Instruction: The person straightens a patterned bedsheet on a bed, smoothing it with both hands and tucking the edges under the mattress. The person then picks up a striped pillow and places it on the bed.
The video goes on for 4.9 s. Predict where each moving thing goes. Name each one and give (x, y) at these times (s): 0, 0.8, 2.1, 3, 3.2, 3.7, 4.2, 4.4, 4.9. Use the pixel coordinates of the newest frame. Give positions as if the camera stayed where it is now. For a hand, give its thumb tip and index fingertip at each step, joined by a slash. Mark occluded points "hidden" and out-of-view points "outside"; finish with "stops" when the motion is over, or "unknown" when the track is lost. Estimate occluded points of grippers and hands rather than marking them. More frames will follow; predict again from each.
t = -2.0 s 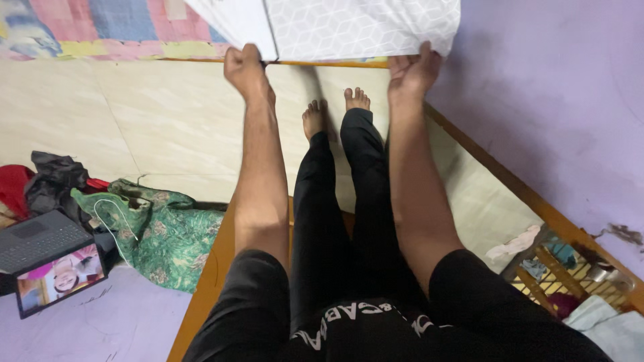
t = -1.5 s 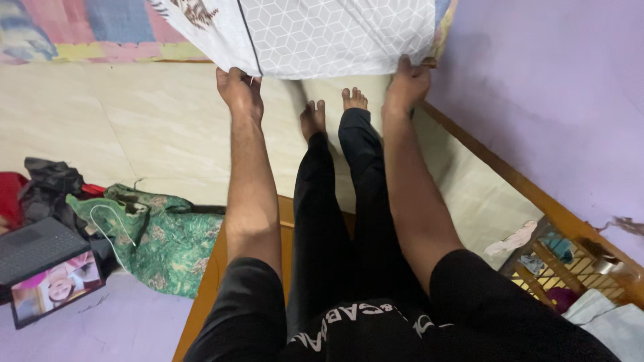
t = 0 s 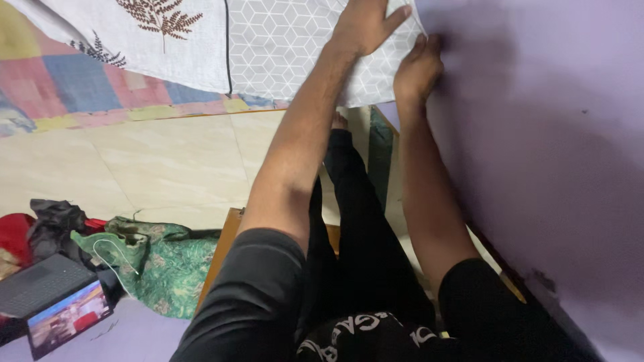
white fern-patterned bedsheet: (236, 42) (267, 44) (263, 73) (277, 71) (273, 67) (218, 65) (210, 66) (188, 69) (172, 78)
right hand: (420, 36)/(420, 42) (366, 50)/(392, 29) (384, 81)/(377, 93) (384, 82)/(390, 96) (351, 98)/(361, 103) (144, 110)/(154, 118) (117, 85)/(131, 104) (113, 91)/(119, 98) (168, 106)/(167, 109)

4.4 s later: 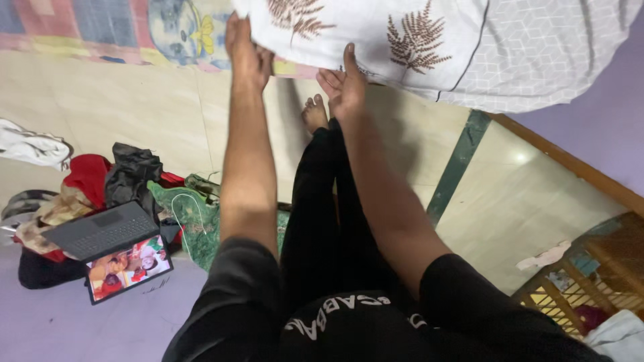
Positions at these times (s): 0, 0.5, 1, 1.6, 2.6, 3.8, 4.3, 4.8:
white fern-patterned bedsheet: (438, 42) (393, 48) (367, 50) (340, 40) (277, 22) outside (113, 21) (80, 25)
left hand: (244, 19)/(243, 11) (252, 84)/(253, 75) (221, 78)/(219, 80) (173, 33)/(172, 23) outside outside outside outside
right hand: (350, 51)/(335, 59) (370, 74)/(358, 77) (346, 93)/(337, 99) (212, 53)/(203, 58) outside (102, 70)/(107, 63) (118, 95)/(122, 87) (40, 73)/(60, 87)

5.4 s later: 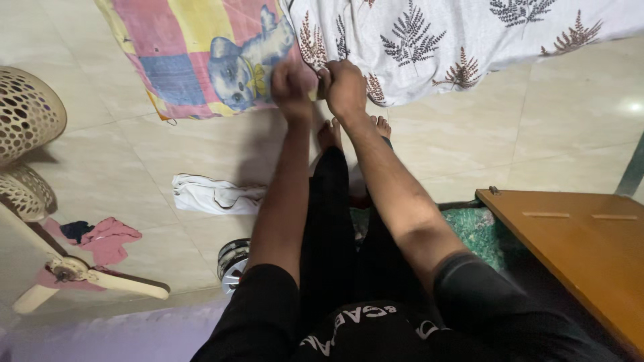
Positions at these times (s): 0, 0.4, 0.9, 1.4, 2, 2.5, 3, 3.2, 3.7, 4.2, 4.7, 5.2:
white fern-patterned bedsheet: (428, 40) (424, 36) (354, 34) (317, 59) (318, 63) (331, 32) (327, 16) (327, 16) (327, 16) (327, 16) (327, 16) (202, 42)
right hand: (320, 73)/(324, 70) (318, 93)/(321, 91) (314, 101)/(312, 99) (246, 128)/(255, 134) (246, 124)/(229, 113) (258, 129)/(261, 134) (166, 157)/(168, 158) (58, 141)/(70, 147) outside outside outside outside

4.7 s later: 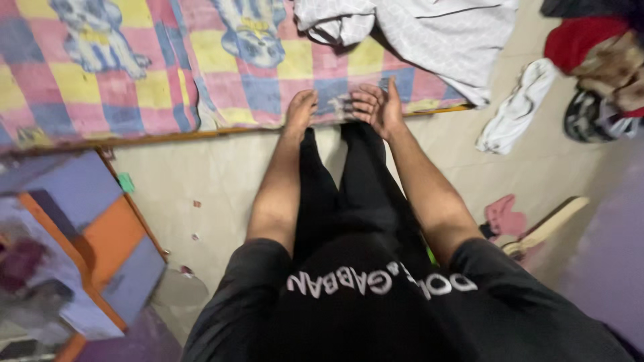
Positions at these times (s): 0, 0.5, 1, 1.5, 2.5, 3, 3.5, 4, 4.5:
white fern-patterned bedsheet: (438, 32) (428, 46) (338, 21) (350, 70) (337, 63) stops
left hand: (313, 90)/(312, 89) (325, 26)/(318, 10) (282, 91)/(270, 83) (256, 92)/(283, 70) (273, 186)/(274, 181) (226, 202)/(228, 195) (134, 219)/(134, 211) (110, 165)/(112, 155) (133, 92)/(138, 87)
right hand: (395, 76)/(360, 85) (386, 48)/(362, 43) (391, 67)/(382, 52) (403, 109)/(389, 93) (308, 182)/(306, 181) (245, 198)/(245, 200) (127, 224)/(128, 222) (101, 162)/(103, 159) (145, 86)/(142, 84)

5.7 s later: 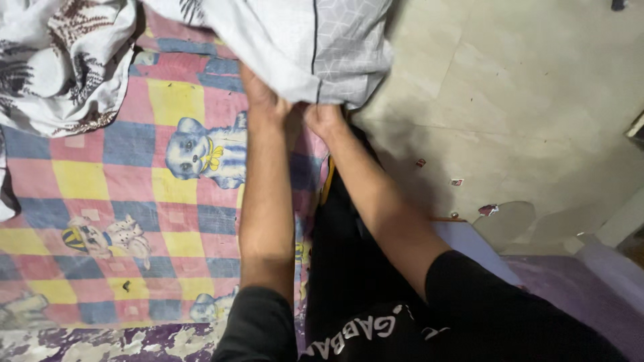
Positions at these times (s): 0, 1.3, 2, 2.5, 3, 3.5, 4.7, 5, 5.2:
white fern-patterned bedsheet: (257, 25) (233, 64) (179, 29) (134, 45) (278, 180) (280, 184) (250, 188) (213, 184) (215, 182)
left hand: (248, 42)/(276, 24) (236, 110)/(232, 99) (256, 110)/(249, 100) (268, 106)/(264, 95) (220, 201)/(230, 188) (254, 229)/(250, 216) (197, 237)/(210, 218) (167, 227)/(160, 216) (200, 216)/(192, 204)
right hand: (314, 80)/(304, 73) (300, 149)/(293, 148) (290, 144)/(302, 127) (302, 143)/(317, 122) (345, 243)/(344, 227) (326, 223)/(347, 219) (271, 242)/(271, 234) (259, 257)/(265, 240) (252, 267)/(261, 253)

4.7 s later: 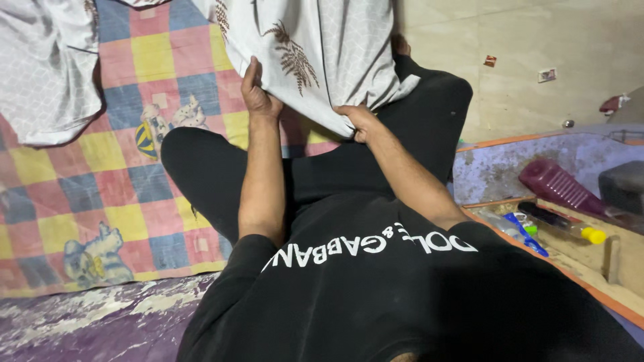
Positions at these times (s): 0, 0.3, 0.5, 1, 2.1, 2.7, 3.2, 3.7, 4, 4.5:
white fern-patterned bedsheet: (297, 50) (260, 57) (260, 50) (272, 49) (252, 54) (251, 35) (215, 44) (203, 42) (222, 38) (208, 35)
left hand: (246, 66)/(258, 52) (220, 98)/(214, 98) (252, 89)/(243, 86) (266, 83)/(260, 78) (179, 85)/(161, 81) (233, 73)/(225, 65) (95, 82)/(87, 77) outside (208, 118)/(200, 103) (99, 116)/(95, 117)
right hand: (333, 109)/(332, 111) (324, 128)/(327, 117) (316, 127)/(324, 120) (279, 127)/(283, 91) (287, 123)/(284, 117) (235, 106)/(229, 82) (222, 108)/(221, 102) (248, 112)/(244, 109) (249, 110)/(245, 107) (238, 119)/(236, 110)

